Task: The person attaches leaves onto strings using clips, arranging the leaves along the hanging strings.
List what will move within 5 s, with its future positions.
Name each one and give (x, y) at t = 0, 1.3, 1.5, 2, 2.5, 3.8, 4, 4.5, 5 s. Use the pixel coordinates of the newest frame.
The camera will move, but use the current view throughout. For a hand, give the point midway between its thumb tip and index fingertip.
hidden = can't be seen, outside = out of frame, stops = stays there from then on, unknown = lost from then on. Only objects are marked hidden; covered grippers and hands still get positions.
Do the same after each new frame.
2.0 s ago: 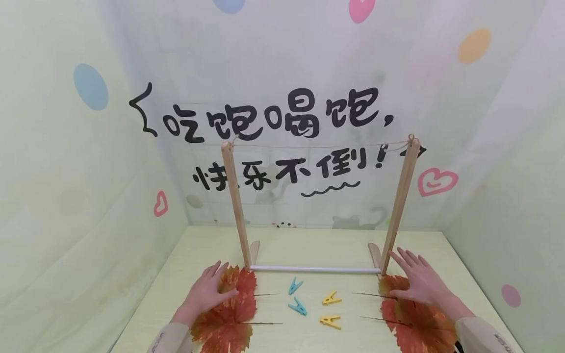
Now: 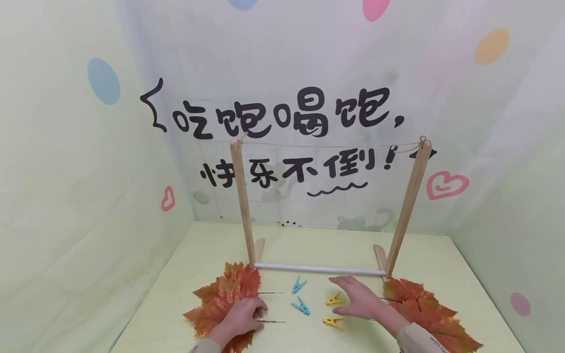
orange-red maple leaf: (219, 324) (215, 328) (216, 329) (216, 328) (234, 330) (237, 298) (244, 295) (255, 280) (263, 264)
blue plastic clip: (302, 307) (302, 307) (300, 304) (301, 301) (301, 300) (317, 258) (321, 250) (324, 235) (322, 228)
left hand: (258, 317) (254, 310) (253, 309) (253, 309) (255, 303) (252, 265) (255, 261) (261, 251) (264, 232)
right hand: (322, 293) (291, 296) (288, 299) (287, 302) (289, 299) (302, 257) (307, 249) (311, 234) (309, 229)

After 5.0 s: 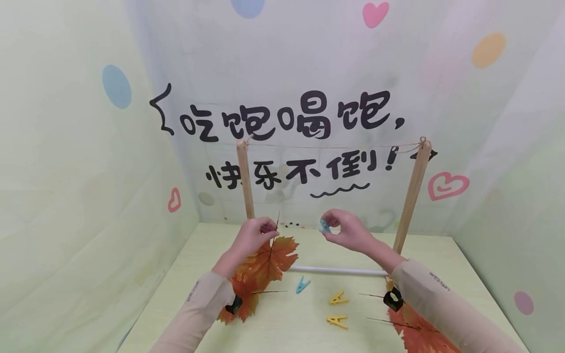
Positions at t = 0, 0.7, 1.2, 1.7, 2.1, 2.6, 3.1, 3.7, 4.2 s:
orange-red maple leaf: (268, 262) (276, 227) (277, 210) (278, 204) (278, 204) (280, 203) stops
blue plastic clip: (325, 227) (322, 214) (322, 209) (318, 202) (311, 189) (301, 167) (297, 155) (290, 137) (285, 138)
left hand: (269, 231) (268, 196) (267, 177) (266, 167) stops
right hand: (313, 227) (311, 217) (312, 211) (308, 200) (303, 187) (297, 165) (294, 151) (286, 134) (282, 133)

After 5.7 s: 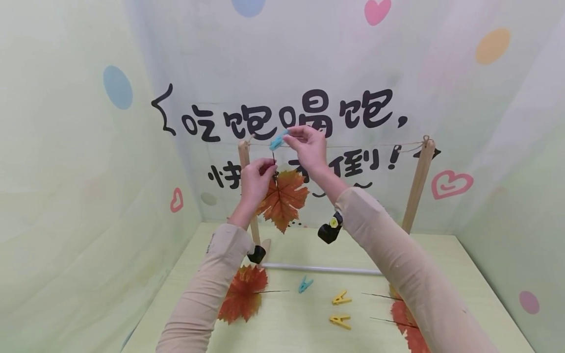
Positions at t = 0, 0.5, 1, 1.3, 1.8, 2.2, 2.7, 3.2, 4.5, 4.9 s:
left hand: (267, 164) (267, 164) (267, 165) (267, 166) (265, 169) (262, 179) (258, 210) (260, 248) (267, 286) (267, 289)
right hand: (276, 134) (276, 134) (281, 136) (284, 139) (288, 149) (296, 170) (301, 207) (301, 248) (305, 270) (304, 272)

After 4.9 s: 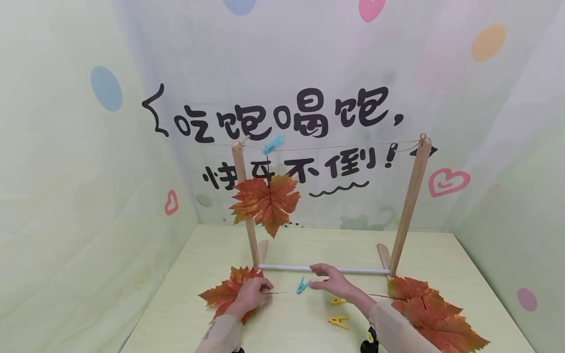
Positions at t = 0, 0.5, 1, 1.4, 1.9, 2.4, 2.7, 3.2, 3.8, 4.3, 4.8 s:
orange-red maple leaf: (230, 292) (227, 297) (236, 312) (233, 311) (234, 312) (231, 313) (234, 309) (255, 296) (277, 289) (285, 270) (284, 252)
blue plastic clip: (303, 285) (303, 285) (302, 285) (302, 287) (303, 293) (304, 298) (306, 293) (319, 281) (333, 259) (327, 234) (327, 203)
left hand: (263, 291) (261, 291) (256, 287) (253, 286) (254, 282) (250, 277) (251, 271) (265, 263) (276, 254) (280, 236) (285, 223)
right hand: (301, 274) (299, 279) (293, 285) (295, 285) (299, 293) (300, 295) (301, 291) (314, 279) (326, 259) (322, 234) (323, 201)

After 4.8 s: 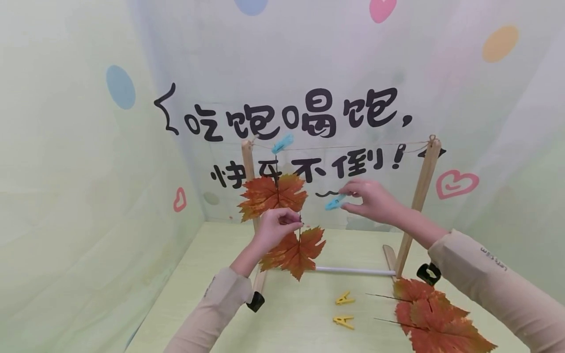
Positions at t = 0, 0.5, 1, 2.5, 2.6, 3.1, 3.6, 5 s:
orange-red maple leaf: (296, 249) (300, 239) (303, 221) (307, 206) (306, 206) (309, 204) (309, 203) (307, 200)
blue plastic clip: (335, 203) (334, 188) (333, 181) (326, 148) (324, 147) (323, 143) (320, 142) (314, 146)
left hand: (292, 221) (296, 207) (300, 188) (300, 165) stops
right hand: (330, 201) (329, 185) (328, 180) (322, 147) (321, 146) (319, 143) (316, 141) (309, 142)

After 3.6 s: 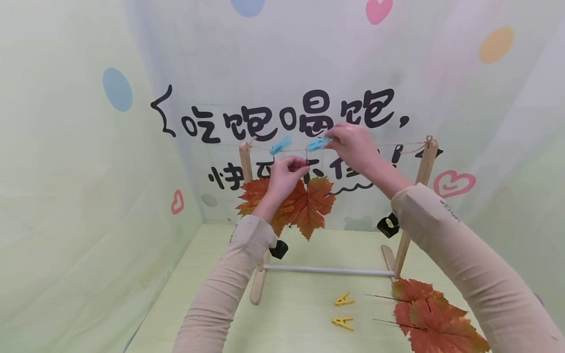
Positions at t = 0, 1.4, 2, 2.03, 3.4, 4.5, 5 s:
left hand: (299, 165) (298, 165) (295, 167) (295, 167) (306, 220) (348, 273) (362, 291)
right hand: (314, 142) (307, 144) (318, 142) (318, 143) (358, 218) (386, 262) (391, 279)

